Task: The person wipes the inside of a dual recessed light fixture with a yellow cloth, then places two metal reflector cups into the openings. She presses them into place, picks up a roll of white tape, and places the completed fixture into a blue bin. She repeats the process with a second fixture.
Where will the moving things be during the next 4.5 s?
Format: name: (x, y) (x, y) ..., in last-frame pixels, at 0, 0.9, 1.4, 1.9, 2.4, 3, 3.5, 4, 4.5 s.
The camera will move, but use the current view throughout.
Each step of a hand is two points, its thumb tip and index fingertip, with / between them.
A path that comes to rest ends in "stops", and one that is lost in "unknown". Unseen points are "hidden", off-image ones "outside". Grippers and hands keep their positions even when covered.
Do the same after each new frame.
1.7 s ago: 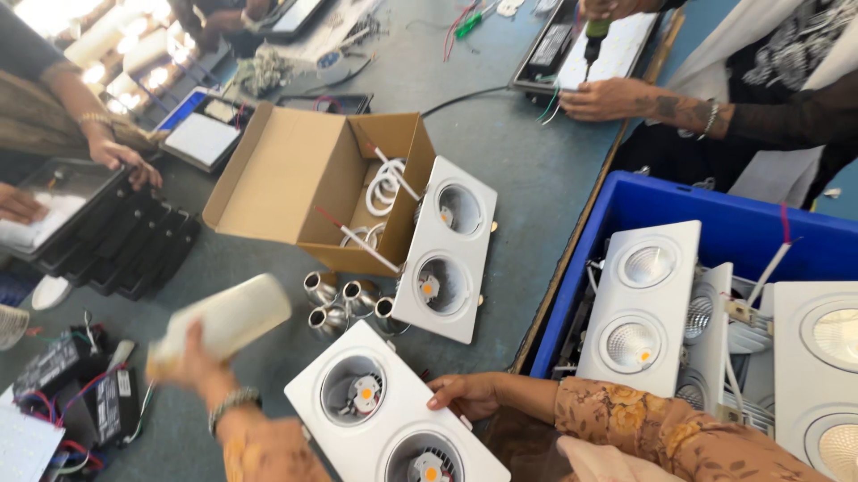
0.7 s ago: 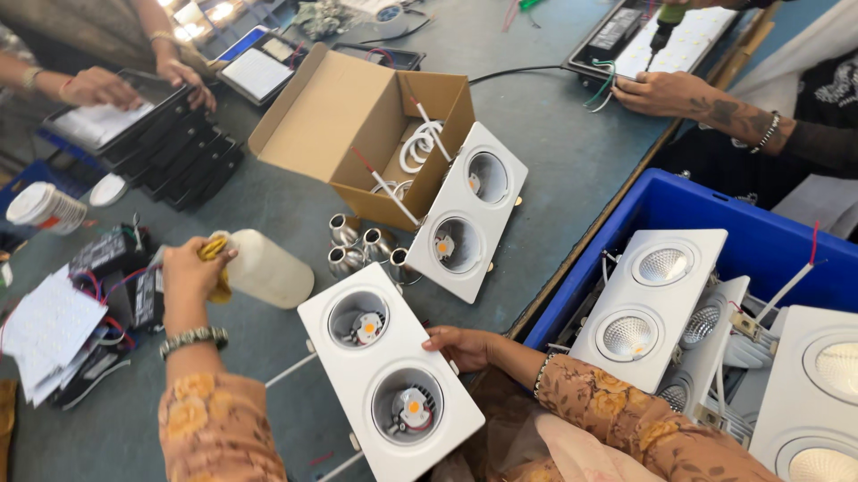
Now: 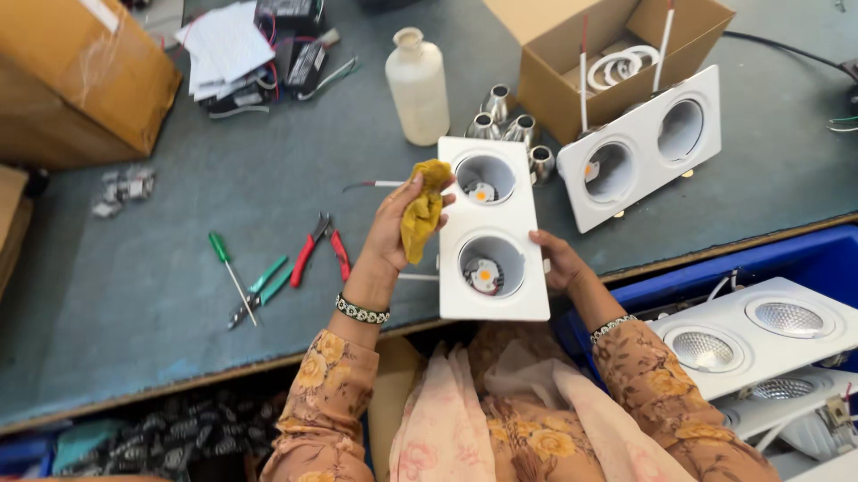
white dual recessed light fixture: (488, 228) (447, 239) (446, 241) (447, 243) (442, 242) (432, 242) (436, 239) (437, 241) (438, 247)
yellow cloth: (424, 208) (458, 288) (458, 283) (456, 285) (453, 287) (407, 293) (450, 283) stops
left hand: (413, 179)/(436, 174) (457, 293)/(465, 281) (456, 309)/(474, 291) (452, 301)/(470, 294) (451, 302)/(468, 295) (445, 297)/(468, 285) stops
right hand: (534, 234)/(512, 237) (462, 238)/(457, 231) (455, 242)/(453, 236) (457, 241)/(453, 235) (455, 241)/(450, 235) (450, 240)/(445, 233) (452, 237)/(448, 233) (451, 239)/(446, 236) (448, 246)/(443, 238)

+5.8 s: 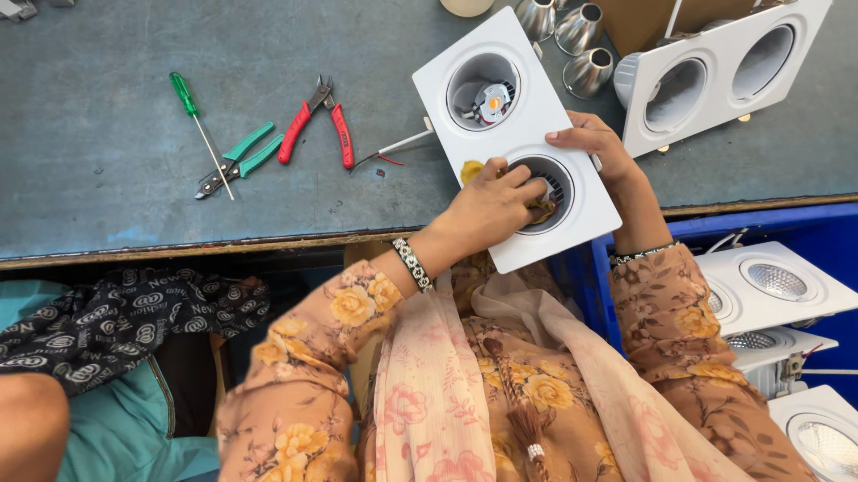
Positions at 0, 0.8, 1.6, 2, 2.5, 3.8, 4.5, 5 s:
white dual recessed light fixture: (515, 141) (498, 144) (499, 144) (492, 143) (489, 141) (488, 144) (492, 147) (502, 165)
yellow cloth: (472, 173) (456, 170) (457, 188) (448, 196) (441, 187) (449, 164) (519, 219) (400, 129)
left hand: (518, 216)/(518, 218) (520, 202)/(521, 202) (518, 210)/(526, 213) (511, 208)/(517, 210) (513, 198)/(518, 193) (497, 202)/(496, 200) (493, 215)/(528, 207) (475, 135)/(472, 127)
right hand: (552, 136)/(533, 129) (531, 142)/(514, 136) (532, 143)/(514, 136) (527, 140)/(509, 132) (527, 139)/(509, 130) (521, 142)/(507, 138) (528, 141)/(511, 136) (540, 160)/(522, 150)

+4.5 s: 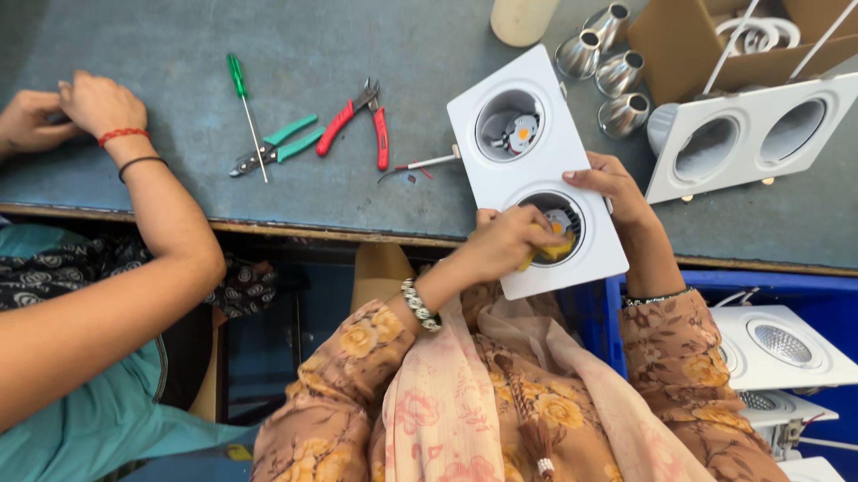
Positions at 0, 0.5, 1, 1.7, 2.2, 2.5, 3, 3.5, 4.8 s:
white dual recessed light fixture: (535, 174) (540, 193) (540, 194) (535, 195) (534, 199) stops
yellow cloth: (552, 246) (451, 143) (451, 123) (447, 133) (446, 144) (431, 150) (436, 150) (437, 148) (439, 155)
left hand: (528, 238)/(562, 237) (523, 160)/(519, 153) (522, 170)/(502, 159) (531, 154)/(512, 152) (537, 159)/(516, 153) (525, 154)/(513, 159) (523, 174)/(503, 170) (526, 155)/(518, 158) (495, 166)/(515, 164)
right hand: (572, 175)/(554, 167) (579, 194)/(562, 182) (578, 198)/(560, 186) (571, 203)/(555, 192) (570, 203)/(553, 192) (571, 201)/(553, 191) (572, 207)/(557, 202) (574, 208)/(557, 201) (565, 210)/(550, 199)

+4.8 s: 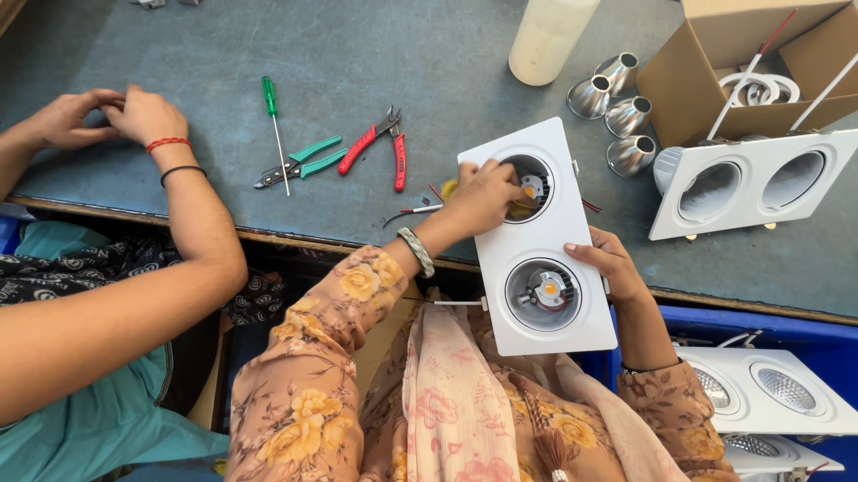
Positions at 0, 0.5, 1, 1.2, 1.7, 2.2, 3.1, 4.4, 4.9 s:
white dual recessed light fixture: (536, 237) (533, 234) (532, 235) (534, 237) (529, 237) (529, 238) (532, 241) (534, 229) (524, 178)
yellow cloth: (452, 190) (446, 180) (449, 188) (451, 180) (458, 150) (452, 178) (456, 178) (364, 200) (365, 190)
left hand: (504, 202)/(524, 201) (504, 191)/(519, 192) (505, 199)/(520, 198) (510, 198)/(525, 201) (511, 190)/(512, 192) (513, 194)/(518, 195) (514, 201)/(513, 206) (364, 206)/(361, 194) (379, 210)/(377, 209)
right hand: (571, 246)/(557, 235) (571, 243)/(556, 234) (569, 246)/(556, 235) (570, 246)/(557, 235) (564, 246)/(552, 237) (563, 249)/(553, 241) (565, 248)/(553, 238) (563, 206)/(551, 208) (622, 134)/(594, 143)

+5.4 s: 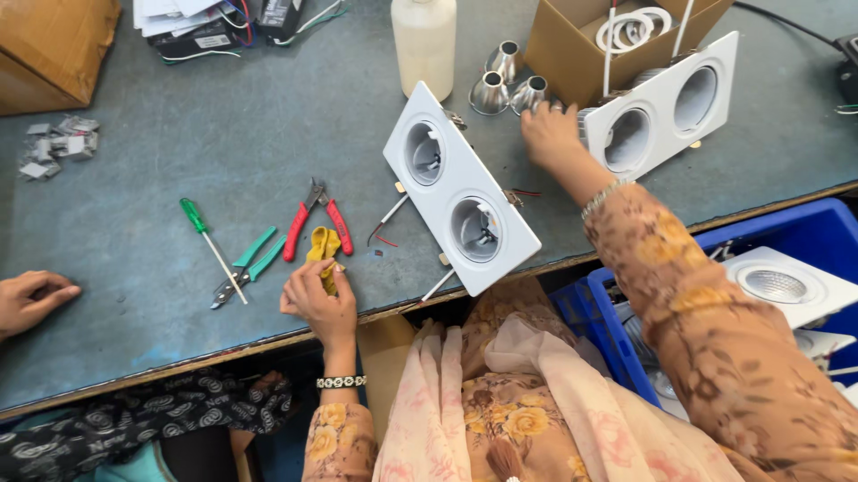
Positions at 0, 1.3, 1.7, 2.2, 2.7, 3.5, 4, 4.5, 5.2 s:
white dual recessed light fixture: (456, 190) (456, 190) (449, 196) (481, 192) (476, 198) stops
yellow cloth: (322, 252) (307, 276) stops
metal reflector cup: (552, 112) (459, 315) (414, 287) (434, 250) (495, 234) stops
left hand: (338, 268)/(329, 262) (465, 373)/(442, 291) (426, 318)/(385, 263) (441, 283)/(410, 226) (487, 263)/(495, 229) (487, 266)/(497, 240) (490, 266)/(501, 235) (503, 258)/(500, 233) (486, 251)/(489, 230)
right hand: (534, 139)/(531, 113) (478, 316)/(465, 277) (497, 202)/(488, 176) (535, 206)/(517, 187) (524, 208)/(511, 190) (522, 207)/(507, 191) (521, 204)/(507, 189) (523, 206)/(509, 192) (513, 227)/(511, 198)

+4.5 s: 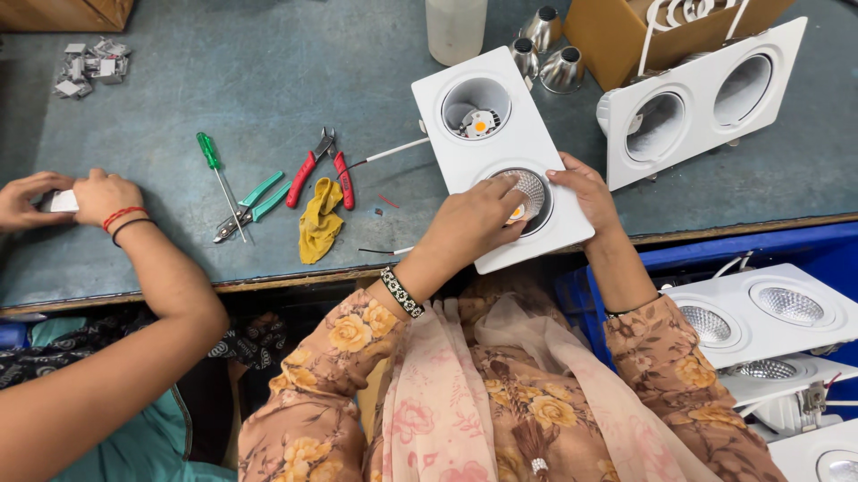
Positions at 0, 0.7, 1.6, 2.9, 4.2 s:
white dual recessed light fixture: (500, 159) (499, 158) (489, 162) (480, 161) (503, 163)
metal reflector cup: (517, 201) (516, 202) (507, 207) (499, 205) (521, 202)
metal reflector cup: (523, 60) (523, 60) (523, 60) (523, 60) (455, 68)
left hand: (521, 225)/(522, 198) (504, 215)/(510, 192) (485, 196)/(462, 169) (437, 143)/(380, 123) (456, 70)/(441, 59)
right hand: (551, 173)/(539, 156) (537, 194)/(540, 162) (516, 205)/(549, 143) (531, 242)/(514, 204) (557, 237)/(532, 215)

